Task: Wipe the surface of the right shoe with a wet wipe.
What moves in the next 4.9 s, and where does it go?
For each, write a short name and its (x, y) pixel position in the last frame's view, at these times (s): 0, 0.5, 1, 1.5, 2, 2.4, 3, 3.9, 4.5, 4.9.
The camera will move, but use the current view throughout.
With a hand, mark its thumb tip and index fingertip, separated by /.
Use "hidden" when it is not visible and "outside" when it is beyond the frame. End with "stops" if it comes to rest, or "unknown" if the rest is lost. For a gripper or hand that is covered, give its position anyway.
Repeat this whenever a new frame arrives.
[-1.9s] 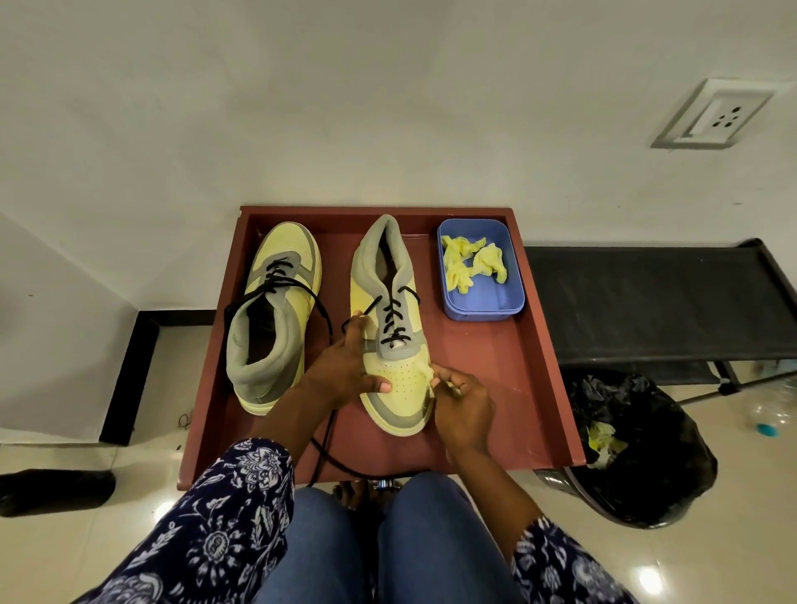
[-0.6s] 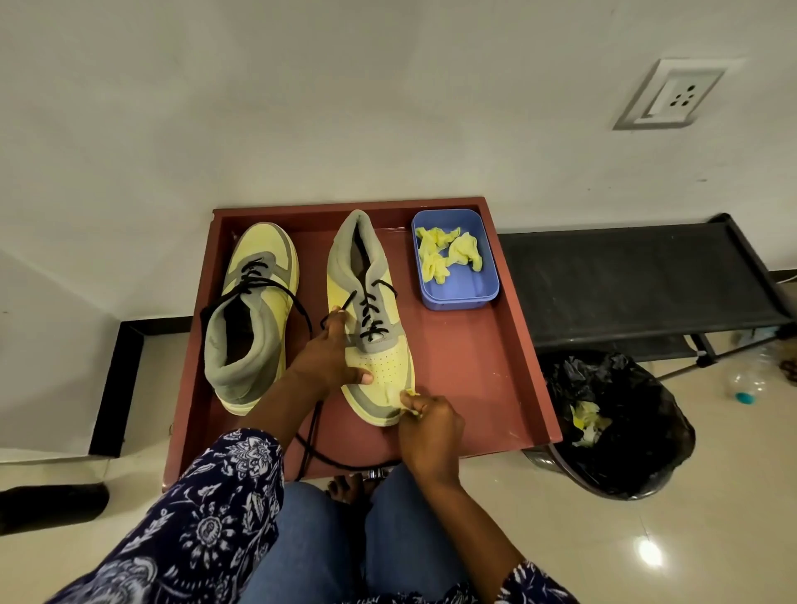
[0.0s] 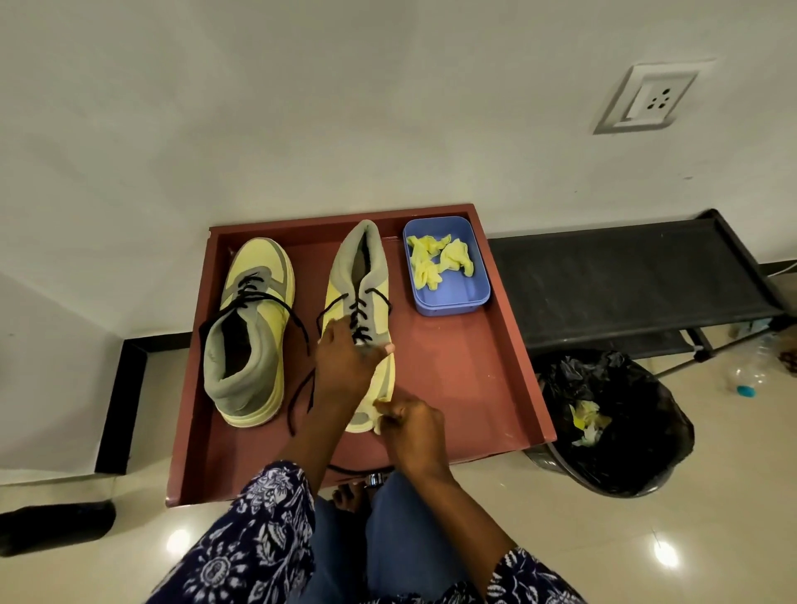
yellow and grey sneaker: (360, 324) (358, 329) (353, 340) (353, 342) (354, 343) (355, 342) (354, 342) (344, 367) (356, 373) (353, 372)
crumpled yellow wet wipe: (377, 413) (370, 400) (382, 341) (365, 404) (383, 336) (374, 365) (376, 363) (399, 378) (421, 318) (370, 343)
left hand: (387, 345)/(351, 321) (367, 346)/(340, 328) (356, 357)/(338, 339) (356, 357)/(339, 339) (355, 358)/(340, 341) (355, 355)/(340, 340) (356, 358)/(340, 342) (336, 381)/(328, 368) (369, 347)/(368, 322) (356, 344)/(368, 330)
right hand: (381, 416)/(374, 404) (379, 403)/(372, 396) (389, 349)/(380, 334) (375, 414)/(364, 407) (388, 341)/(381, 332) (383, 375)/(374, 369) (391, 369)/(379, 362) (403, 384)/(404, 375) (413, 324)/(413, 325) (374, 356)/(370, 342)

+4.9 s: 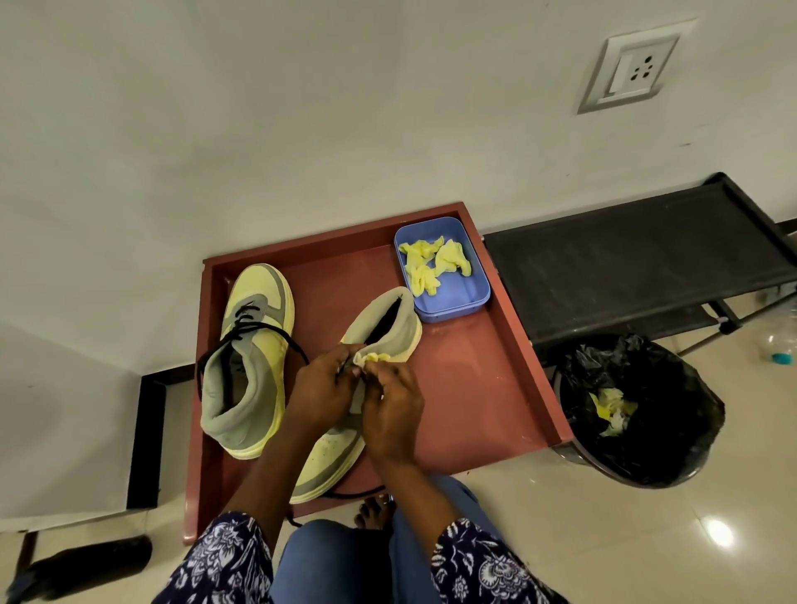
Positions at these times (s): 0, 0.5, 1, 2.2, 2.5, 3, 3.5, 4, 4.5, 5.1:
yellow and grey sneaker: (355, 391) (354, 391) (352, 390) (356, 396) (358, 405) (356, 393) (353, 384) (364, 421) (357, 421) (355, 419)
crumpled yellow wet wipe: (370, 359) (372, 348) (418, 318) (407, 358) (414, 353) (414, 325) (407, 318) (448, 358) (445, 347) (433, 389)
left hand: (355, 362)/(366, 346) (353, 363)/(362, 343) (353, 365)/(361, 352) (354, 374)/(359, 366) (353, 385)/(359, 379) (352, 366)/(359, 362) (349, 354)/(356, 351) (364, 402)/(383, 395) (370, 403)/(379, 404) (370, 406)/(377, 395)
right hand: (375, 372)/(369, 358) (371, 361)/(366, 353) (420, 326)/(419, 317) (408, 365)/(408, 348) (417, 359)/(416, 346) (413, 337)/(408, 327) (408, 337)/(401, 317) (450, 372)/(444, 355) (448, 363)/(442, 352) (436, 396)/(436, 383)

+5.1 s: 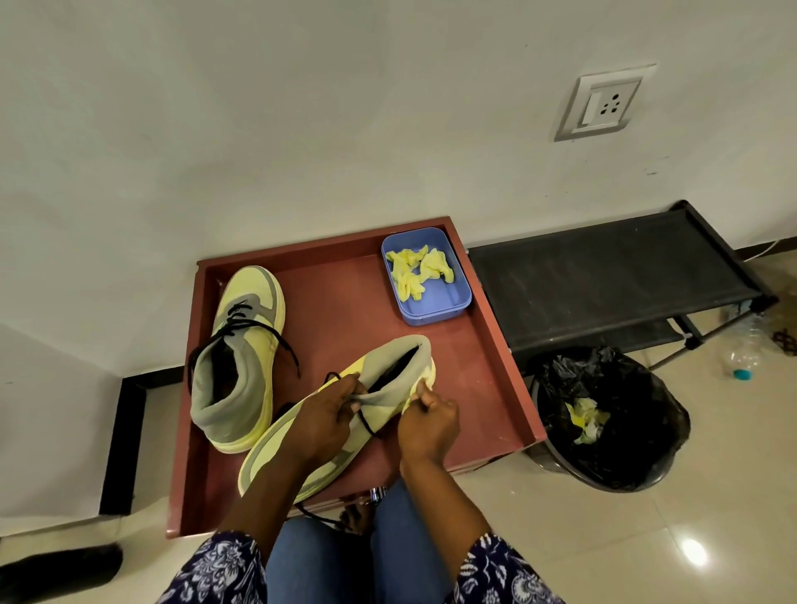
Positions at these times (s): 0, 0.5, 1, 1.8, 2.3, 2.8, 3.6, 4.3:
yellow and grey sneaker: (341, 416) (341, 416) (340, 415) (371, 351) (351, 335) (348, 355) (342, 348) (341, 344)
crumpled yellow wet wipe: (417, 390) (435, 365) (424, 399) (491, 384) (462, 414) (439, 412) (394, 396) (372, 414)
left hand: (356, 403)/(363, 394) (353, 399)/(363, 392) (365, 403)/(360, 390) (359, 329)/(360, 314) (343, 314)/(357, 306) (337, 332)/(342, 321) (372, 388)/(361, 387) (376, 385)/(360, 389)
right hand: (419, 397)/(420, 385) (430, 388)/(432, 372) (419, 416)/(422, 394) (492, 393)/(489, 374) (466, 426)/(460, 407) (443, 425)/(441, 406) (386, 406)/(392, 405) (373, 403)/(383, 410)

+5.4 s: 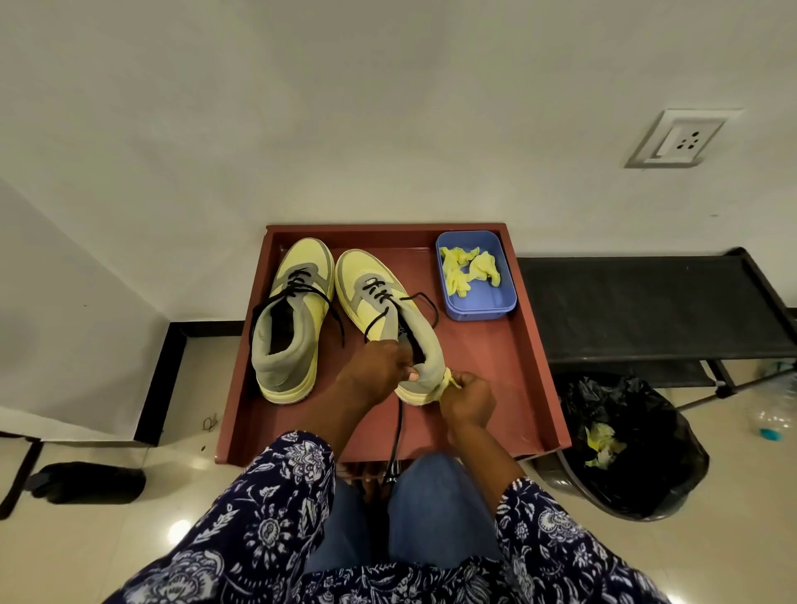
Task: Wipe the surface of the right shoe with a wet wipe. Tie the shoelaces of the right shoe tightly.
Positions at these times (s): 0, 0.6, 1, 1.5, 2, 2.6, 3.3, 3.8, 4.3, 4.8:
yellow and grey sneaker: (391, 325) (388, 326) (384, 339) stops
crumpled yellow wet wipe: (442, 385) (438, 379) (429, 360) (426, 377) (470, 387) (622, 424) (733, 450) hidden hidden hidden
left hand: (416, 370)/(396, 373) (420, 379)/(410, 362) (395, 388)/(391, 384) (405, 376)/(396, 364) (464, 391)/(466, 382) (606, 428)/(622, 424) (718, 439)/(711, 404) (620, 428)/(613, 403) (479, 384)/(488, 372) (377, 349)/(369, 344)
right hand: (442, 385)/(441, 376) (439, 389)/(435, 370) (430, 371)/(420, 354) (434, 378)/(420, 370) (468, 392)/(461, 376) (624, 435)/(621, 422) outside (636, 426)/(629, 416) (488, 390)/(468, 380) (416, 346)/(406, 336)

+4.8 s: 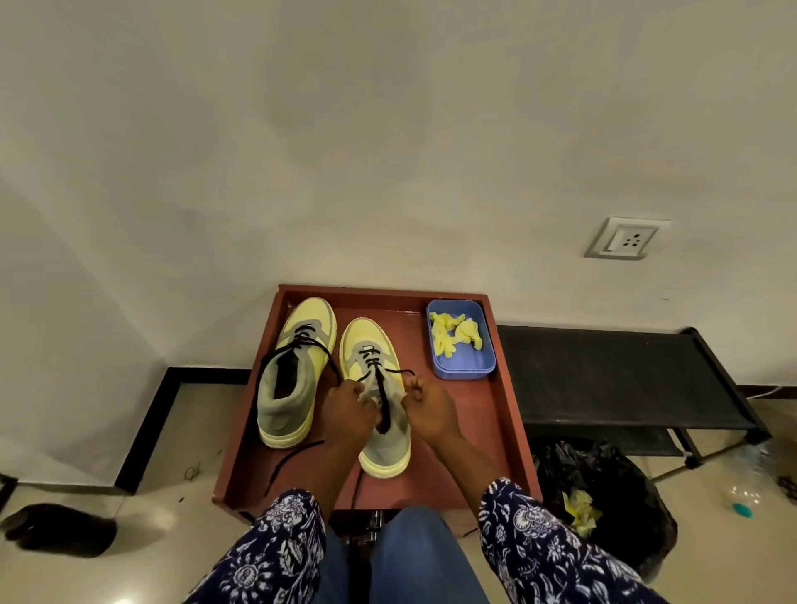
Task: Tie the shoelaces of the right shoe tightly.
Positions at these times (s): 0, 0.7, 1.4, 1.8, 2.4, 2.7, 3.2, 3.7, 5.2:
yellow and grey sneaker: (376, 397) (376, 397) (376, 396) (378, 398) (380, 404) (381, 405) (384, 412) stops
left hand: (371, 399)/(364, 395) (376, 388)/(363, 376) (374, 387)/(357, 397) (373, 384)/(357, 389) (371, 383)/(359, 386) (373, 388)/(356, 385) (363, 370)/(369, 367) (371, 356)/(362, 366) (381, 340)/(361, 338)
right hand: (405, 398)/(398, 390) (387, 380)/(384, 379) (394, 376)/(399, 388) (401, 370)/(410, 387) (408, 354)/(420, 371) (406, 339)/(418, 360) (410, 332)/(422, 350) (416, 326)/(426, 341) (410, 317)/(410, 326)

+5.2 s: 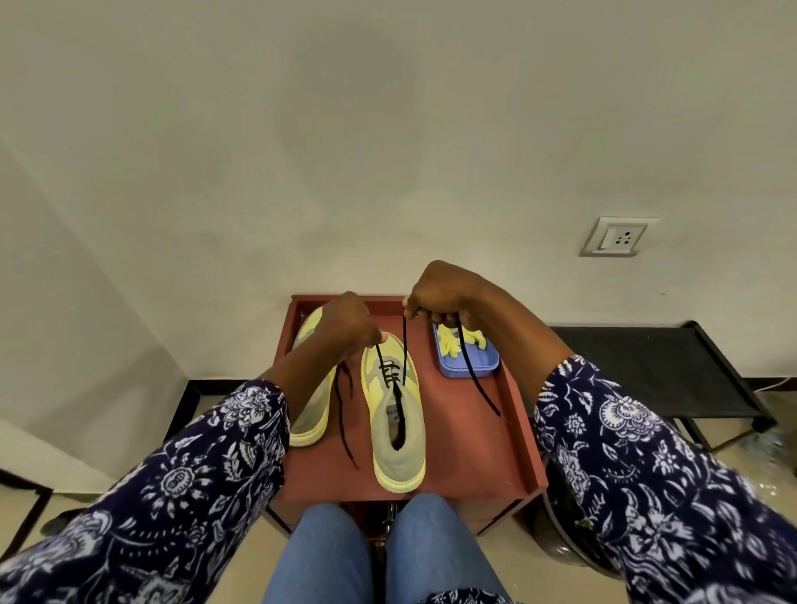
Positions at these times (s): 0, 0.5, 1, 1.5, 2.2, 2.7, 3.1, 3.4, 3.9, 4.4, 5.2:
black shoelace: (394, 366) (394, 347) (398, 314) (403, 288) (404, 274) (408, 273) (406, 272) (406, 277) (405, 275) (401, 313) (395, 385)
left hand: (388, 337)/(370, 336) (378, 278)/(374, 275) (388, 196)/(388, 197) (393, 112)/(396, 110) (391, 75)/(386, 58) (398, 74)/(390, 49) (396, 69)/(391, 48) (397, 68)/(391, 43) (397, 61)/(392, 44) (383, 125)/(381, 110) (338, 432)/(337, 434)
right hand: (413, 312)/(413, 320) (410, 266)/(418, 274) (422, 201)/(431, 208) (432, 107)/(426, 109) (456, 74)/(448, 58) (440, 70)/(445, 52) (440, 69)/(438, 56) (443, 73)/(437, 61) (439, 70)/(437, 58) (446, 134)/(441, 131) (477, 392)/(474, 394)

